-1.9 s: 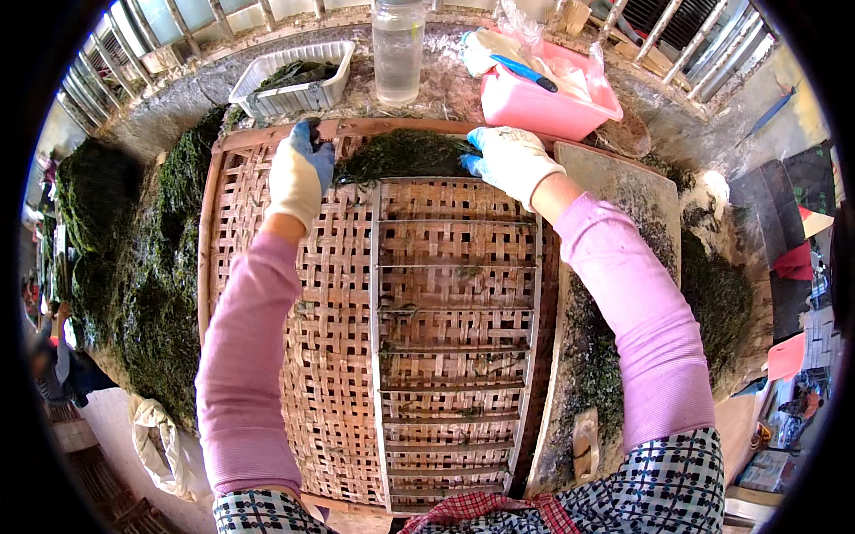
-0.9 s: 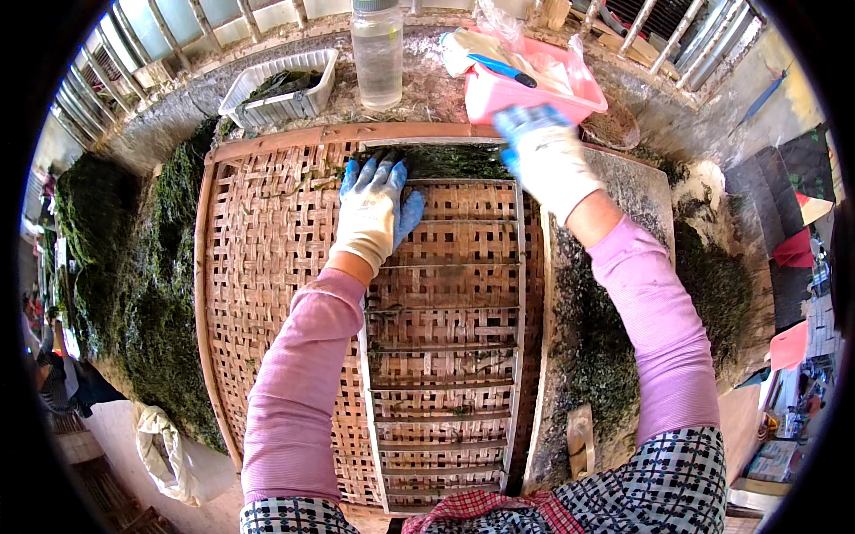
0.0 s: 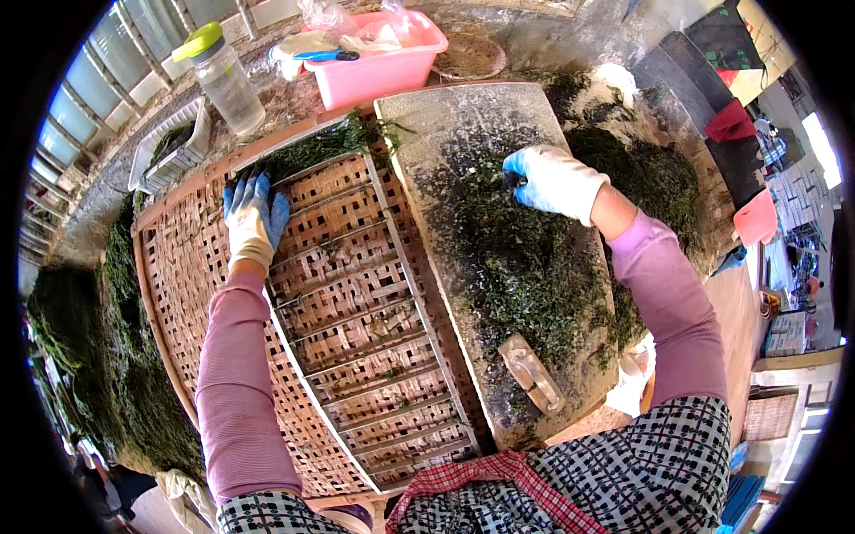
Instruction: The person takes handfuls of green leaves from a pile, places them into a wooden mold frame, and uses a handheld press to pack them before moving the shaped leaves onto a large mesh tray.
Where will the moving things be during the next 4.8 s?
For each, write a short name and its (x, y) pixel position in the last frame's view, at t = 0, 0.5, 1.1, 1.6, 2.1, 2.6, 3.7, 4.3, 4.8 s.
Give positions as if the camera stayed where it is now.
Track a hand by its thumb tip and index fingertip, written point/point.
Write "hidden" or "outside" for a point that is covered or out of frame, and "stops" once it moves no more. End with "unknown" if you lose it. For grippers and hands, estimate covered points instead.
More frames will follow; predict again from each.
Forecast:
bundle of dark green leaves: (307, 152) (307, 152) (307, 152) (307, 152) (307, 152) (302, 155) (288, 166) (322, 144) (300, 155)
small handful of green leaves: (502, 184) (545, 130) (379, 48) (276, 159) hidden hidden hidden hidden hidden
small handful of green leaves: hidden hidden hidden hidden hidden hidden hidden (512, 167) (557, 124)
left hand: (275, 194)/(264, 174) (275, 194)/(264, 174) (272, 192)/(263, 167) (276, 195)/(271, 180) (271, 192)/(267, 173) (266, 180)/(264, 171) (379, 170)/(354, 145) (303, 151)/(291, 159) (249, 191)/(242, 183)
right hand: (524, 197)/(513, 173) (555, 101)/(548, 81) (382, 16)/(367, 9) (288, 157)/(288, 146) (370, 115)/(356, 103) (348, 154)/(346, 137) (356, 130)/(358, 118) (524, 176)/(515, 147) (570, 106)/(568, 84)

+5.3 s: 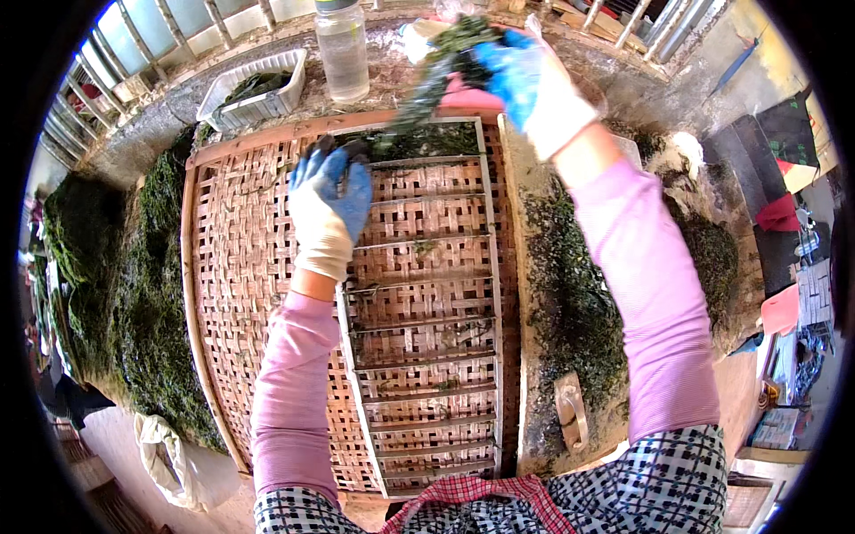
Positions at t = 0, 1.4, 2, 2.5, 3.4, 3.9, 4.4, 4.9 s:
bundle of dark green leaves: (417, 142) (417, 142) (394, 145) (388, 146) (377, 148) (396, 147) (356, 156) (413, 141)
left hand: (356, 165)/(355, 152) (385, 164)/(378, 149) (414, 163)/(375, 137) (423, 208)/(423, 192) (334, 176)/(323, 158) (351, 163)/(345, 142) (329, 164)/(308, 146) (368, 165)/(358, 154)
right hand: (468, 46)/(468, 31) (459, 118)/(456, 98) (389, 107)/(381, 93) (353, 172)/(344, 153) (433, 131)/(410, 119) (453, 161)/(422, 117) (367, 154)/(351, 136) (398, 129)/(381, 111)

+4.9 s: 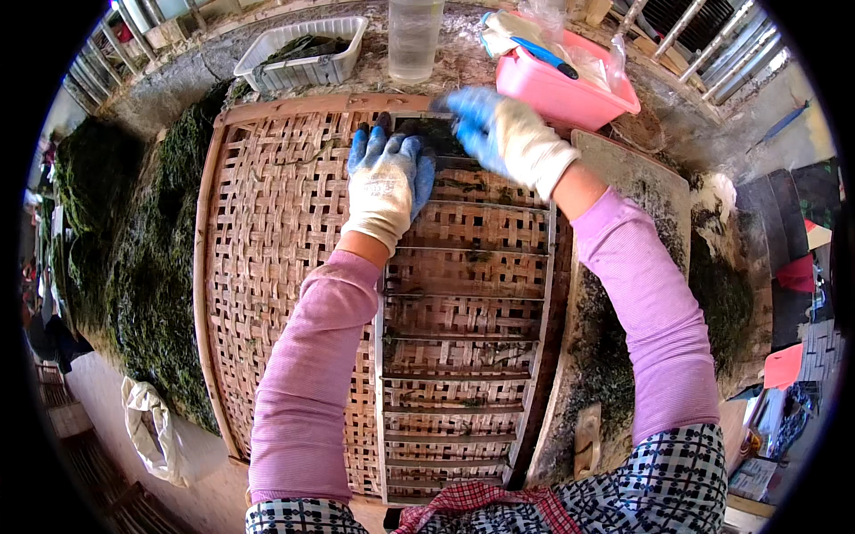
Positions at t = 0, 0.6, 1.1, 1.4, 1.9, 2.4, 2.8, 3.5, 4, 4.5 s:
wooden hand press with metal handle: (588, 441) (588, 441) (577, 430) (597, 356) (441, 145) (424, 135) (485, 140) stops
left hand: (423, 156)/(411, 142) (420, 154)/(411, 143) (414, 149)/(403, 133) (404, 150)/(391, 115) (376, 159)/(357, 128) (365, 151)/(355, 115) (368, 146)/(349, 113) (614, 339)/(635, 317) (642, 352)/(625, 305) (593, 348)/(613, 320)
right hand: (465, 124)/(449, 101) (621, 301)/(628, 263) (577, 457)/(591, 445) (622, 371)/(628, 355) (467, 134)/(468, 129) (453, 135)/(453, 113) (656, 362)/(674, 340) (692, 294)/(705, 278) (680, 258)/(688, 236) (702, 274)/(702, 261)

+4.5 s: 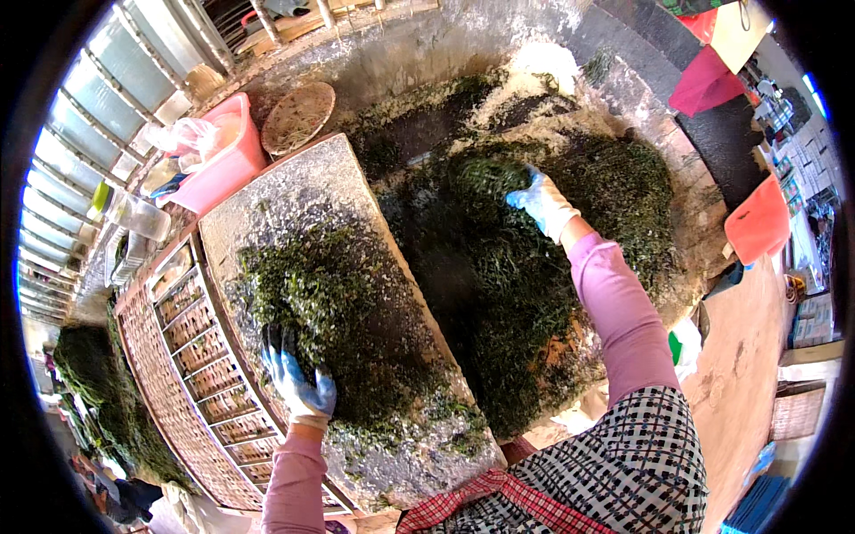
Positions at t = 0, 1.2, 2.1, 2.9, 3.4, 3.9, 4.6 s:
long bundle of dark green leaves: (489, 180) (582, 250) (535, 309) (561, 270) (638, 225) (506, 404) (272, 353)
left hand: (319, 370)/(281, 349) (321, 356)/(282, 318) (523, 392)/(526, 353) (598, 205)/(598, 172) unknown
right hand: (506, 191)/(517, 170) (613, 149)/(580, 91) (588, 252)/(541, 249) (584, 369)/(606, 336) (539, 320)/(535, 298) (582, 286)/(549, 246) (289, 365)/(294, 334)

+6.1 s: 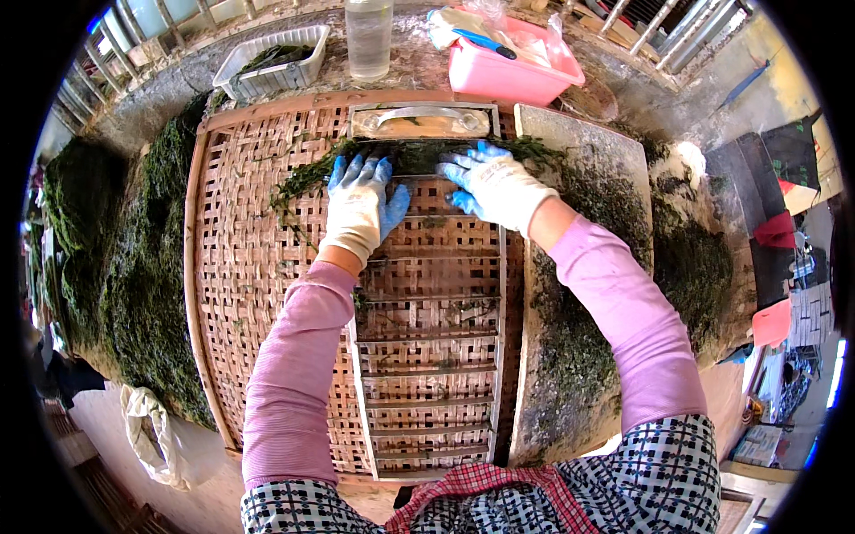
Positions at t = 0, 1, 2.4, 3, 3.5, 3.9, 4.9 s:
long bundle of dark green leaves: (417, 156) (408, 151) (408, 151) (408, 151) (408, 158) (418, 156) (367, 164)
small handful of green leaves: hidden (593, 221) (417, 138) hidden hidden hidden hidden
right hand: (461, 203)/(442, 168) (599, 226)/(597, 208) (425, 154)/(427, 134) (469, 154)/(465, 130) (457, 192)/(446, 164) (472, 180)/(463, 151) (424, 153)/(410, 135)

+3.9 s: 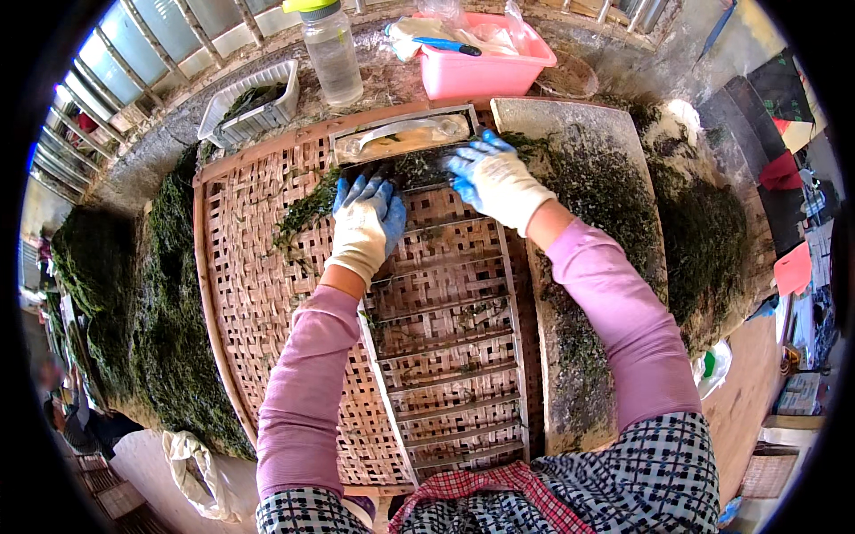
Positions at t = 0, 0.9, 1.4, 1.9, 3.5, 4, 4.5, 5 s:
wooden hand press with metal handle: (405, 138) (405, 138) (405, 138) (405, 138) (405, 138) (405, 138) (391, 144) (413, 173)
long bundle of dark green leaves: (407, 170) (360, 187) (338, 193) (436, 167) (366, 184) (393, 179) (400, 180) hidden
left hand: (393, 203)/(387, 184) (460, 187)/(451, 179) (422, 194)/(398, 169) (405, 213)/(403, 200) (348, 204)/(333, 180) (379, 204)/(366, 185) (372, 204)/(340, 175) (354, 197)/(312, 176)
right hand: (462, 185)/(447, 158) (408, 168)/(392, 153) (352, 187)/(336, 149) (338, 199)/(330, 185) (373, 173)/(374, 156) (388, 170)/(376, 159) (401, 134)/(416, 127) (458, 168)/(461, 143)

